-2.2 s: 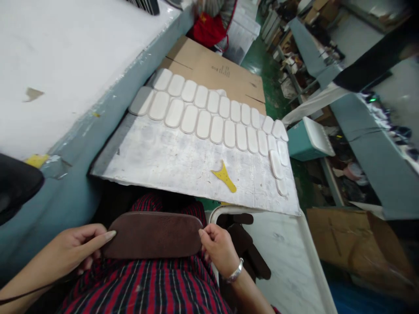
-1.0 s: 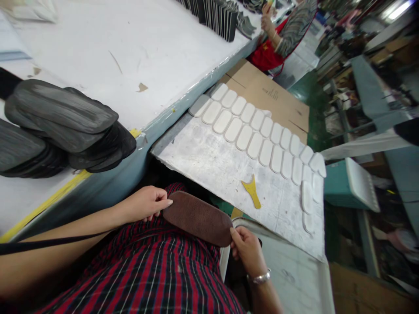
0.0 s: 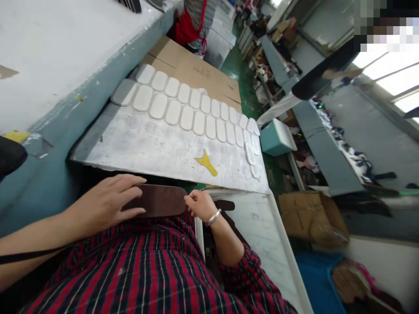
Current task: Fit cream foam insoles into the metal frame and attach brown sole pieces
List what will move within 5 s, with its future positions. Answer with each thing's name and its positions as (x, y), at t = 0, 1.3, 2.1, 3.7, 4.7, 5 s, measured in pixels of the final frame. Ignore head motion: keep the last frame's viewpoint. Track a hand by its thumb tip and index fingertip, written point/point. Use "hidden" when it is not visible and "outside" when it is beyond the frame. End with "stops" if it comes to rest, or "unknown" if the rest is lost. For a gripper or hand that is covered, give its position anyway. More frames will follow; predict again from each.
brown oval sole piece: (152, 201) (154, 202) (128, 181) hidden hidden hidden
yellow Y-shaped plastic tool: (207, 162) (207, 162) (207, 162) (203, 166) (187, 230) (180, 227)
left hand: (141, 209)/(137, 200) (146, 217)/(157, 194) (126, 198)/(122, 165) unknown
right hand: (184, 198)/(187, 204) (171, 205)/(177, 214) (174, 222)/(190, 192) (203, 163)/(205, 162) (185, 233)/(187, 241) (177, 227)/(178, 236)

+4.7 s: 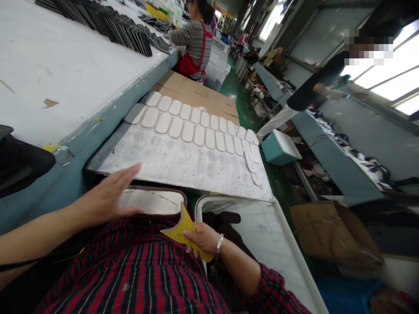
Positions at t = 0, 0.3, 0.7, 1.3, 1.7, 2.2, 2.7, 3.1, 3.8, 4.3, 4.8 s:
yellow Y-shaped plastic tool: (186, 232) (180, 224) (174, 219) (172, 227) (164, 221) (164, 220) (159, 218) (159, 222) (170, 219) stops
right hand: (183, 232)/(184, 242) (175, 226)/(176, 236) (170, 221)/(171, 233) (169, 228)/(171, 237) (163, 225)/(161, 235) (162, 226)/(159, 231) (157, 225)/(151, 226) (159, 225)/(155, 231) (168, 221)/(170, 230) (162, 226)/(163, 237) (165, 222)/(166, 232)

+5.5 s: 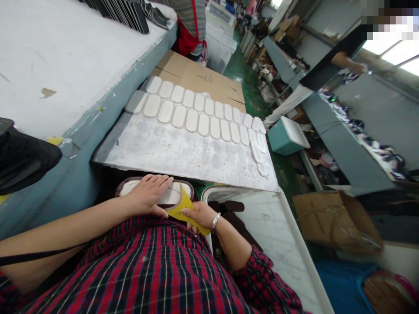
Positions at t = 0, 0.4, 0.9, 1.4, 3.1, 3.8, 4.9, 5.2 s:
yellow Y-shaped plastic tool: (185, 209) (193, 217) (195, 210) (210, 215) (180, 184) (177, 220) (185, 189) (171, 190)
left hand: (166, 216)/(173, 181) (168, 223)/(176, 181) (171, 217)/(176, 180) (164, 210)/(169, 178) (161, 206)/(159, 177) (151, 226)/(168, 181) (161, 210)/(165, 179) (160, 206)/(164, 180)
right hand: (181, 211)/(186, 222) (190, 220)/(193, 226) (195, 211)/(198, 218) (205, 218)/(202, 221) (168, 183)/(166, 185) (168, 221)/(172, 238) (172, 185)/(169, 189) (161, 190)/(160, 189)

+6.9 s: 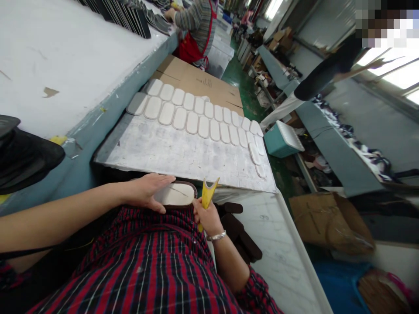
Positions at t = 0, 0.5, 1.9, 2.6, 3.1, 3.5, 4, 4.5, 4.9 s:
yellow Y-shaped plastic tool: (207, 198) (192, 227) (183, 224) (211, 195) (223, 183) (215, 169) stops
left hand: (163, 210)/(174, 180) (164, 221)/(171, 181) (169, 207)/(172, 180) (168, 209)/(171, 180) (164, 215)/(172, 178) (168, 210)/(174, 176) stops
right hand: (192, 202)/(196, 206) (183, 221)/(176, 229) (174, 223)/(168, 232) unknown

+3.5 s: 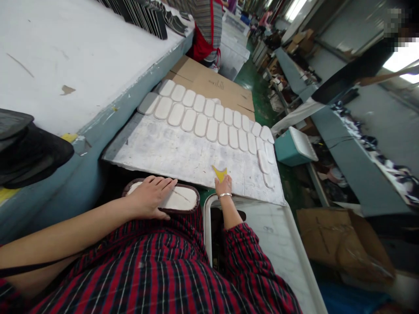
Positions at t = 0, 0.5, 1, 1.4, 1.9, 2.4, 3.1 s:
left hand: (168, 217)/(177, 182) (166, 216)/(175, 182) (168, 219)/(175, 187) (168, 217)/(176, 188) (167, 215)/(176, 187) (168, 213)/(176, 186) (111, 207)/(119, 185)
right hand: (216, 180)/(222, 175) (171, 216)/(174, 179) (169, 220)/(174, 188) (169, 225)/(175, 190) (175, 228)/(179, 184) (175, 224)/(177, 189) (186, 205)/(196, 184)

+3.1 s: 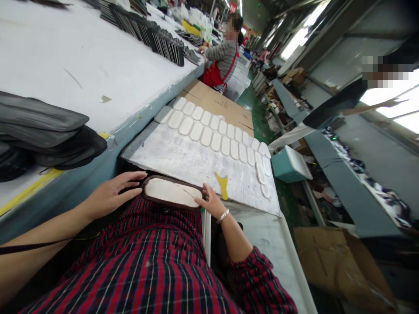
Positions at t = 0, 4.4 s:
left hand: (140, 189)/(144, 174) (158, 185)/(149, 183)
right hand: (193, 199)/(202, 183) (201, 196)/(203, 204)

